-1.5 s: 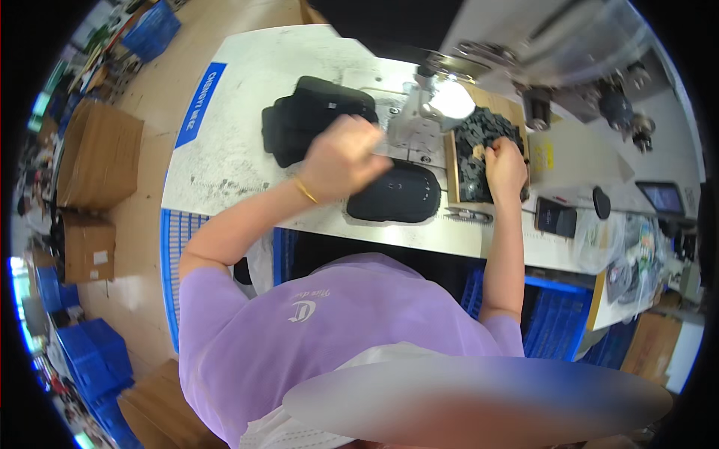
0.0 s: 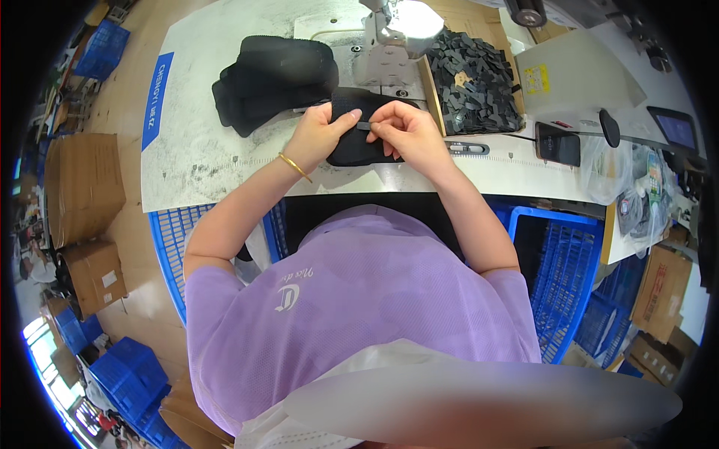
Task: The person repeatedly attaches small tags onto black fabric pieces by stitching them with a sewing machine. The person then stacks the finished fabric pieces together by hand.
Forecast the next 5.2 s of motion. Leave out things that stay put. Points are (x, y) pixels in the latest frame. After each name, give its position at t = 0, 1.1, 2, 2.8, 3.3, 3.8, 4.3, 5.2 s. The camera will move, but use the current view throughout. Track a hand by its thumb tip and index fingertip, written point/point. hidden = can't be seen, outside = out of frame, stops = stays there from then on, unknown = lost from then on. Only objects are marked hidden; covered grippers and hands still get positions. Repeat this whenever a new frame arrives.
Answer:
black mesh fabric piece: (368, 125) (393, 60) (393, 28) (399, 65) (392, 49) (388, 31) (384, 28) (348, 60)
small gray tag: (364, 126) (378, 62) (376, 15) (390, 65) (390, 49) (378, 21) (368, 33) (349, 58)
left hand: (359, 115)/(361, 119) (368, 60)/(369, 52) (362, 13)/(368, 13) (388, 63)/(389, 52) (381, 51)/(378, 37) (368, 22)/(368, 13) (358, 11)/(363, 10) (328, 69)/(323, 50)
right hand: (375, 126)/(372, 125) (435, 56)/(436, 53) (444, 15)/(445, 21) (442, 57)/(439, 45) (439, 47)/(434, 36) (431, 26)/(429, 21) (428, 19)/(431, 14) (416, 70)/(397, 80)

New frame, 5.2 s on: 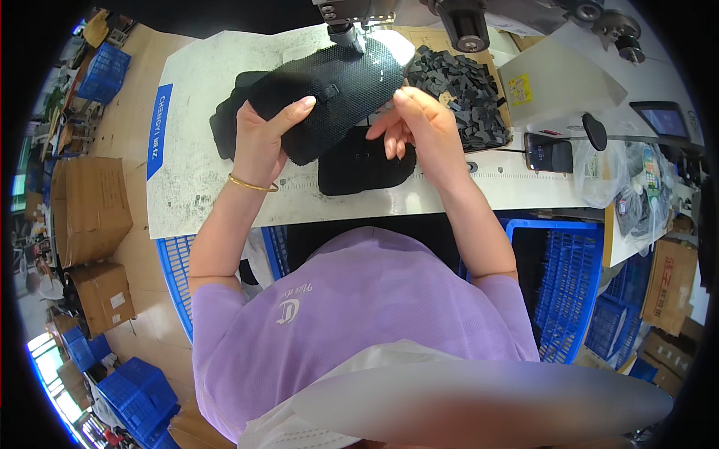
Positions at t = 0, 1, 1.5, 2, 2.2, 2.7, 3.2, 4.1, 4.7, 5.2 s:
black mesh fabric piece: (328, 94) (270, 112) (250, 92) stops
black mesh fabric piece: (364, 161) (364, 161) (364, 161) (364, 157) (359, 155) (355, 156) (351, 149) (373, 108) (369, 62) (365, 62)
small gray tag: (330, 91) hidden hidden (245, 89) stops
small gray tag: hidden hidden hidden (433, 103) (368, 154) (361, 155) (354, 150) (361, 112) (357, 54) (349, 53)
left hand: (310, 104)/(306, 85) (251, 101)/(221, 87) (295, 118)/(287, 94) (348, 153)/(333, 132) (345, 143)/(330, 117) (345, 152)/(343, 144) (346, 154)/(344, 146) (351, 115)/(348, 97) (347, 55)/(346, 47) (337, 50)/(342, 46)
right hand: (392, 97)/(377, 108) (452, 106)/(456, 98) (453, 99)/(458, 98) (439, 102)/(433, 103) (375, 153)/(372, 149) (372, 155)/(368, 147) (372, 146)/(382, 118) (404, 104)/(410, 88) (404, 43)/(415, 43) (409, 41)/(413, 42)

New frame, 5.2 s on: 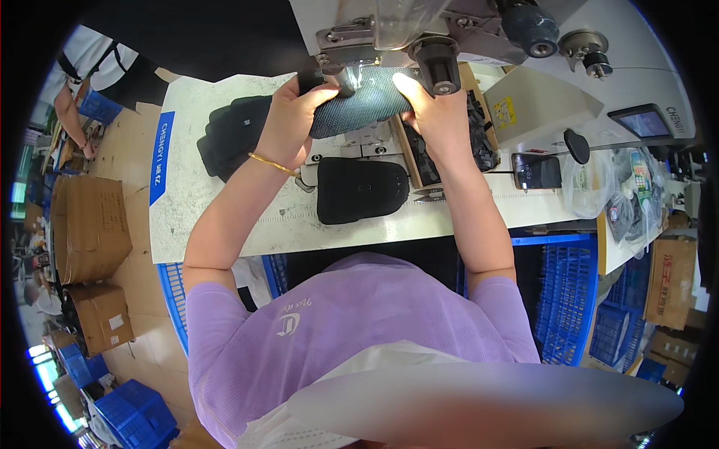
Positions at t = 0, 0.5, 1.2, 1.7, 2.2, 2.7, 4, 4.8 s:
black mesh fabric piece: (357, 101) (359, 100) (368, 121) (354, 101) (355, 98) (349, 97) (258, 125) (258, 125)
black mesh fabric piece: (362, 190) (362, 190) (362, 190) (362, 190) (362, 190) (362, 190) (356, 192) (348, 185)
small gray tag: (343, 90) (354, 100) (371, 115) (349, 90) hidden hidden (269, 120) (269, 120)
left hand: (332, 87)/(336, 83) (326, 91)/(334, 82) (357, 125)/(361, 111) (339, 90)/(341, 82) (338, 91)/(338, 83) (299, 74)/(310, 73) (340, 176)/(326, 149) (325, 162)/(332, 163)
right hand: (398, 77)/(402, 76) (407, 77)/(407, 76) (405, 109)/(401, 95) (396, 90)/(393, 83) (393, 90)/(393, 87) (399, 90)/(399, 82) (439, 137)/(443, 134) (365, 190)/(365, 191)

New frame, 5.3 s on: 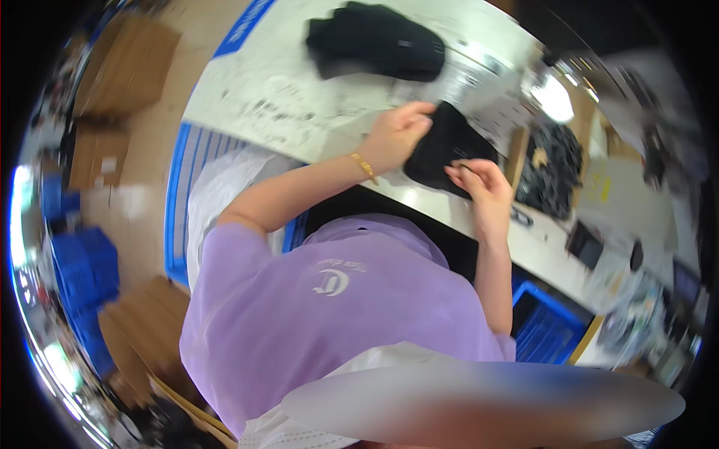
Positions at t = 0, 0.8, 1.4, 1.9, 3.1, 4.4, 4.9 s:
black mesh fabric piece: (449, 152) (451, 160) (464, 158) (503, 157) (556, 106) (551, 136) (545, 104)
small gray tag: (456, 165) (477, 164) (456, 150) (478, 148) (518, 77) (518, 119) (526, 91)
left hand: (428, 124)/(434, 114) (463, 143)/(454, 140) (450, 130)/(439, 141) (471, 143)/(476, 128) (508, 63)/(516, 64) (521, 118)/(520, 102) (516, 85)/(516, 77)
right hand: (466, 169)/(465, 165) (486, 170)/(485, 164) (465, 156)/(463, 158) (516, 160)/(516, 150) (572, 106)/(568, 97) (551, 137)/(553, 130) (555, 119)/(554, 111)

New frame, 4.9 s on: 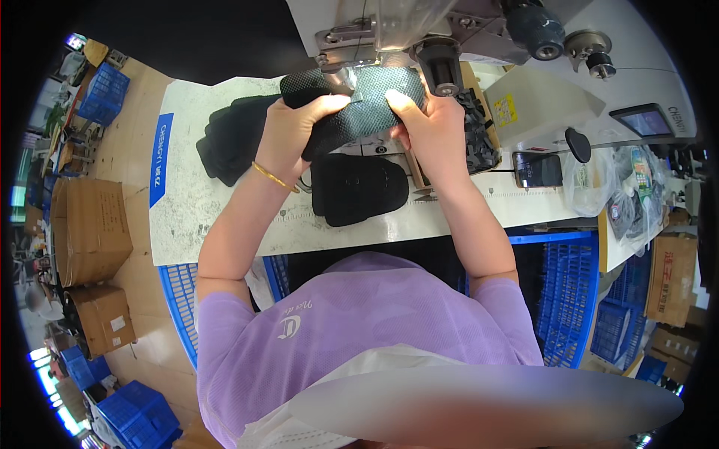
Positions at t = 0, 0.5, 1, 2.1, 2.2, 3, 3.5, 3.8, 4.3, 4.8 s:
black mesh fabric piece: (354, 107) (353, 101) (352, 100) (261, 130) stops
black mesh fabric piece: (358, 186) (358, 186) (358, 186) (358, 190) (356, 189) (349, 172) (357, 165) (361, 110) (360, 96) (359, 100)
small gray tag: hidden hidden hidden (354, 175) (350, 180) (346, 173) (352, 164) (354, 103) (341, 85) (350, 99)
left hand: (342, 102)/(343, 92) (336, 88)/(338, 83) (301, 74)/(318, 74) (338, 179)/(324, 154) (339, 178)/(325, 152) (335, 175)/(336, 161) (341, 166)/(343, 152) (343, 105)/(344, 96) (332, 83)/(338, 79) (310, 88)/(323, 83)
right hand: (392, 100)/(393, 92) (388, 94)/(390, 87) (407, 86)/(408, 71) (373, 173)/(366, 170) (365, 182)/(358, 180) (386, 159)/(382, 152) (394, 160)/(389, 154) (406, 100)/(404, 85) (406, 80)/(400, 75) (410, 77)/(404, 74)

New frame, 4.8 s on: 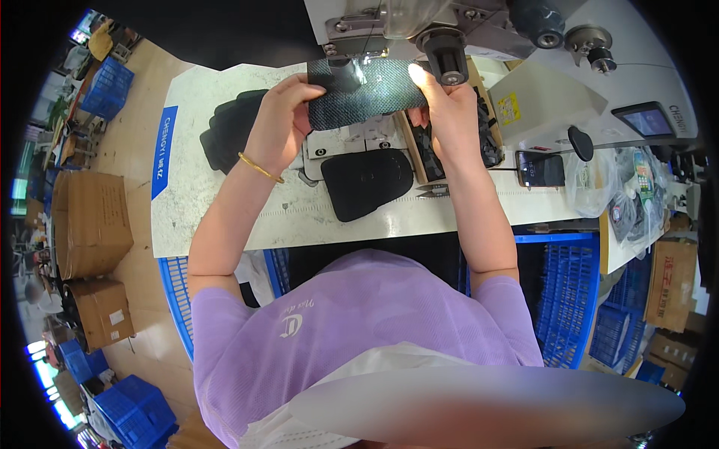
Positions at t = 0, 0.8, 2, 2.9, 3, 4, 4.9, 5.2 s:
black mesh fabric piece: (365, 92) (368, 115) (358, 93) (267, 118) stops
black mesh fabric piece: (366, 183) (366, 183) (366, 183) (367, 181) (365, 181) (358, 181) (365, 165) (366, 145)
small gray tag: (355, 92) (368, 116) hidden (259, 116) stops
small gray tag: hidden hidden hidden hidden (455, 108) (356, 181) (361, 166) (358, 149)
left hand: (317, 80)/(329, 76) (357, 119)/(358, 107) (306, 59)/(327, 62) (339, 178)/(328, 156) (338, 178)/(326, 156) (350, 179)/(347, 173) (352, 167)/(353, 156) (345, 145)/(346, 135)
right hand: (415, 72)/(410, 69) (403, 108)/(403, 88) (418, 85)/(416, 72) (448, 115)/(453, 113) (455, 112)/(461, 112) (361, 180)/(359, 175) (392, 155)/(392, 147) (402, 147)/(403, 126)

